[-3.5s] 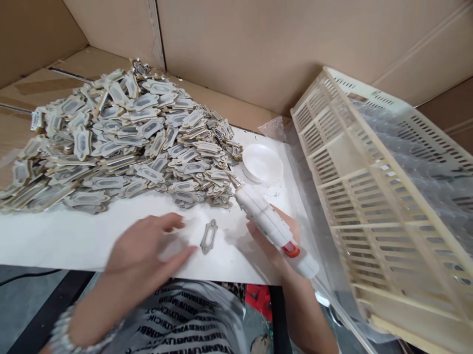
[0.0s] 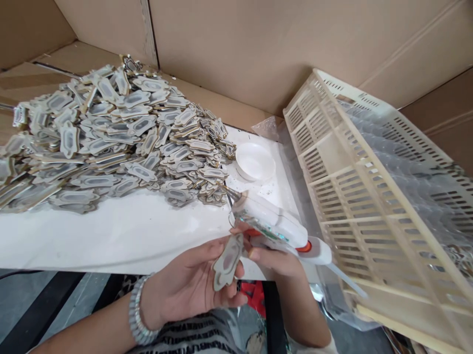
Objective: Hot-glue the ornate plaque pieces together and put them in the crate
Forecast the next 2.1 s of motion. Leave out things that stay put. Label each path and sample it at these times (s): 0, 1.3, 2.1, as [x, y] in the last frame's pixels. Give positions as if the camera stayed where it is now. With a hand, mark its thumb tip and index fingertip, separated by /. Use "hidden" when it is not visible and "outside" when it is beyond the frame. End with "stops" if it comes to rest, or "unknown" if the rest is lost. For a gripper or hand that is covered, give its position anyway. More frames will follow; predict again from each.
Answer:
white hot glue gun: [275, 224] [238, 250] [238, 250]
ornate plaque piece: [228, 261] [164, 219] [162, 218]
left hand: [223, 247]/[237, 254] [172, 224]/[157, 211] [172, 223]/[157, 212]
right hand: [250, 254]/[227, 234] [228, 245]/[226, 249] [230, 238]/[226, 248]

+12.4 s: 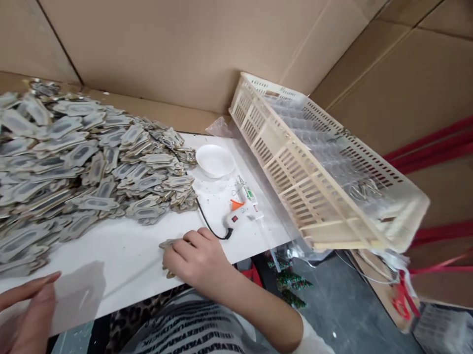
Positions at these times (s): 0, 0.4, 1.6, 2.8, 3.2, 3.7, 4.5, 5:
ornate plaque piece: hidden hidden hidden [181, 235] [182, 242] [197, 231] stops
right hand: [165, 252]/[172, 259] [181, 250]/[180, 227] [182, 243]/[183, 228] [193, 237]/[177, 226] [200, 237]/[182, 217] [207, 236]/[197, 223] [205, 246]/[205, 247] [198, 269]/[200, 253]

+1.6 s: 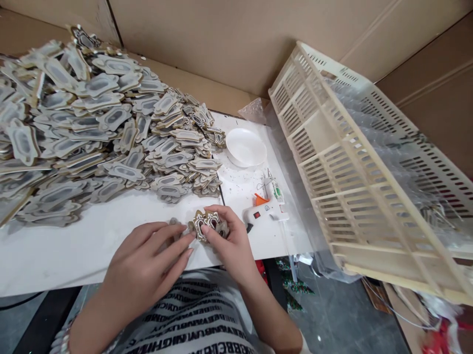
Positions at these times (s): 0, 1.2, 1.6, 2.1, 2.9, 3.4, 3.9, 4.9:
ornate plaque piece: hidden hidden hidden hidden hidden hidden [175, 233] [161, 231]
ornate plaque piece: hidden hidden hidden hidden hidden [200, 234] [190, 229] [176, 236]
ornate plaque piece: hidden hidden hidden hidden hidden [220, 244] [206, 232] [189, 232]
ornate plaque piece: hidden hidden hidden hidden hidden hidden [221, 232] [203, 232]
ornate plaque piece: hidden [199, 219] [199, 225] [216, 218] [216, 218] [216, 218] [214, 216] [216, 232]
left hand: [183, 246]/[192, 237] [186, 253]/[188, 236] [186, 251]/[189, 235] [201, 229]/[207, 222] [191, 227]/[200, 234] [197, 250]/[209, 237] [174, 254]/[192, 243] [151, 248]/[159, 239]
right hand: [200, 228]/[203, 212] [212, 223]/[196, 208] [217, 225]/[202, 200] [228, 227]/[219, 211] [222, 235]/[222, 235] [213, 257]/[216, 241] [210, 247]/[209, 225] [211, 250]/[212, 235]

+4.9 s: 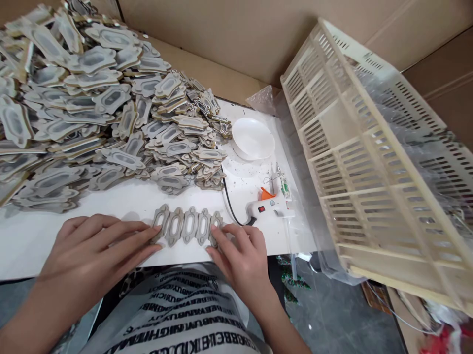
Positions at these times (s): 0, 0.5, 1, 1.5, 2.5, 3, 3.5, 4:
translucent plastic insert: hidden hidden hidden hidden [94, 233] [96, 231] [109, 225] [116, 228]
left hand: [149, 239]/[157, 230] [129, 226]/[136, 210] [135, 228]/[146, 210] [70, 264]/[73, 246] [113, 226]/[113, 212] [117, 223]/[114, 223] [116, 225]/[114, 229] [121, 234]/[109, 234]
right hand: [211, 244]/[212, 228] [206, 240]/[210, 224] [208, 239]/[208, 225] [211, 239]/[209, 227] [209, 239]/[209, 227] [209, 239]/[209, 227] [210, 240]/[209, 227] [195, 245]/[193, 226]

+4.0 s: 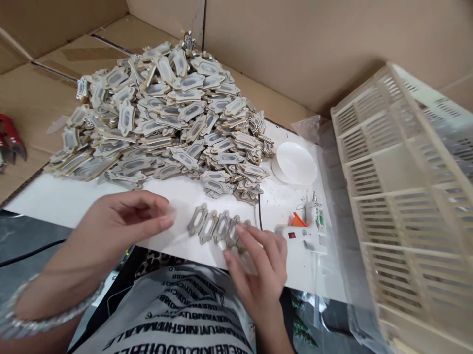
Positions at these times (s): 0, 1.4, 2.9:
translucent plastic insert: [176, 212] [212, 243] [221, 238]
left hand: [180, 218]/[169, 215] [219, 233]/[214, 239] [222, 230]/[227, 226]
right hand: [232, 248]/[236, 230] [202, 250]/[207, 232] [215, 244]/[226, 236]

